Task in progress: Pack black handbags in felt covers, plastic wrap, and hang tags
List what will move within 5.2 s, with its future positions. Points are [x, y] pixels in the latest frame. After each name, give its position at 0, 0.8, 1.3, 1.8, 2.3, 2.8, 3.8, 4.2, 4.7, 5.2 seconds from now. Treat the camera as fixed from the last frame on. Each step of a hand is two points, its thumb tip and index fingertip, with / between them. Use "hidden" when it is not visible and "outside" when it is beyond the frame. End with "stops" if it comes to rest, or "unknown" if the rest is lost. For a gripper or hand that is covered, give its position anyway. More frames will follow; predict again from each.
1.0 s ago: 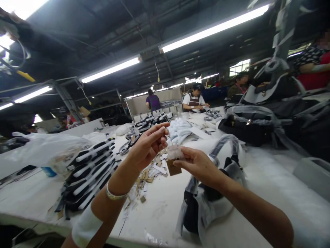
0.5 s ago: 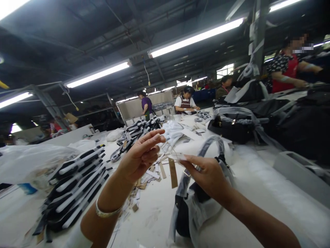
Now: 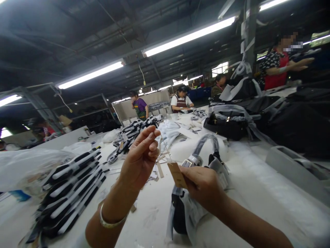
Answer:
brown hang tag with string: [177, 175] [191, 172] [193, 173] [197, 173] [183, 177] [222, 203] [202, 216] [182, 201] [177, 188] [158, 208]
left hand: [155, 131]/[153, 123] [170, 137]/[168, 129] [171, 139]/[169, 132] [176, 144]/[175, 135] [185, 147]/[187, 139] [177, 163]/[179, 155] [165, 177]/[166, 181] [169, 182]/[173, 176] [175, 186]/[174, 178] [159, 205]/[164, 198]
right hand: [182, 169]/[175, 165] [177, 169]/[176, 154] [181, 170]/[181, 167] [185, 173]/[186, 166] [190, 178]/[185, 154] [211, 181]/[206, 181] [197, 195]/[194, 190] [188, 192]/[185, 189] [177, 182]/[175, 181] [187, 175]/[174, 173]

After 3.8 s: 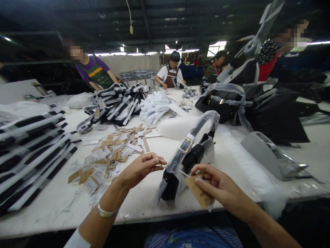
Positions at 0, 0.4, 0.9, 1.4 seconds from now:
brown hang tag with string: [200, 192] [181, 180] [177, 167] [157, 194]
left hand: [159, 154]/[159, 158] [166, 160]/[170, 154] [174, 166]/[172, 156] [157, 188]/[167, 183]
right hand: [197, 174]/[190, 167] [188, 171]/[185, 168] [177, 162]/[175, 159] [184, 152]/[170, 150]

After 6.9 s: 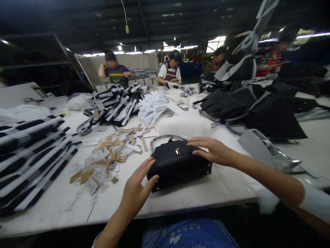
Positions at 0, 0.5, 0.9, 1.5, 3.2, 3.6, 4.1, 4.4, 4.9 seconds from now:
black handbag with gold clasp: [178, 164] [177, 173] stops
thin white felt sheet: hidden hidden hidden hidden [177, 123] [170, 166] [175, 167] [176, 168] [178, 165]
left hand: [155, 171]/[154, 155] [167, 189]/[174, 163] [169, 184]/[180, 167] [176, 195]/[185, 180] [175, 185]/[183, 179] [175, 192]/[183, 178] [176, 193]/[181, 183] [173, 198]/[181, 183] [180, 176]/[184, 166]
right hand: [195, 147]/[187, 140] [205, 176]/[195, 157] [197, 178]/[183, 163] [190, 174]/[183, 171] [185, 112]/[183, 110] [191, 173]/[179, 171] [189, 182]/[177, 176] [190, 185]/[178, 176] [190, 187]/[179, 175]

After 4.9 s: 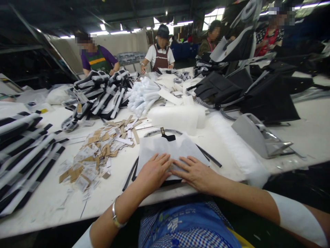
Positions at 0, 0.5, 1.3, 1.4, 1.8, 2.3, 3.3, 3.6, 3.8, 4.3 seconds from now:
left hand: [172, 166]/[176, 156] [166, 170]/[169, 158] [167, 170]/[168, 159] [167, 170]/[169, 158] [166, 170]/[169, 158] [169, 170]/[170, 158] [167, 173]/[168, 157] [167, 176]/[166, 158] [167, 172]/[167, 158] [157, 149]/[158, 143]
right hand: [183, 176]/[171, 166] [180, 164]/[170, 158] [182, 165]/[173, 159] [183, 165]/[173, 161] [182, 165]/[172, 160] [182, 166]/[171, 158] [182, 165]/[174, 153] [183, 166]/[174, 153] [181, 168]/[174, 153] [182, 146]/[176, 141]

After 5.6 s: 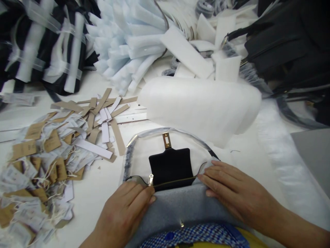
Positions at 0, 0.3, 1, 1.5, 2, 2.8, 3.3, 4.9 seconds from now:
black handbag with gold clasp: [178, 207] [178, 206] [180, 205] [182, 207] [184, 211] [179, 206] [179, 222] [175, 222]
thin white felt sheet: [179, 207] [179, 206] [179, 205] [186, 207] [187, 210] [184, 204] [182, 205] [174, 204]
left hand: [152, 191]/[156, 186] [150, 195]/[156, 185] [163, 181]/[156, 162] [179, 230]/[177, 192] [182, 231]/[184, 198] outside/[185, 205] outside/[185, 207] outside
right hand: [209, 185]/[199, 174] [207, 189]/[201, 178] [193, 164]/[192, 166] [192, 164]/[193, 166] [192, 187]/[185, 170] [175, 158]/[170, 140] [187, 206]/[173, 201] [182, 224]/[181, 219]

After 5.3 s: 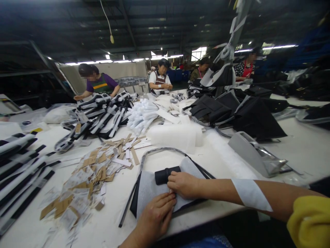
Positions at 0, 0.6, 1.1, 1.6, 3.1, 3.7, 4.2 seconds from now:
white rectangular foam pad: hidden [184, 120] [172, 127] [167, 180] [173, 191] [172, 190] hidden
right hand: [172, 186]/[173, 186] [186, 114]/[187, 111] [175, 127]/[173, 122] [183, 170]/[169, 164] [172, 196]/[164, 184] [193, 147]/[189, 147] [201, 128]/[203, 127]

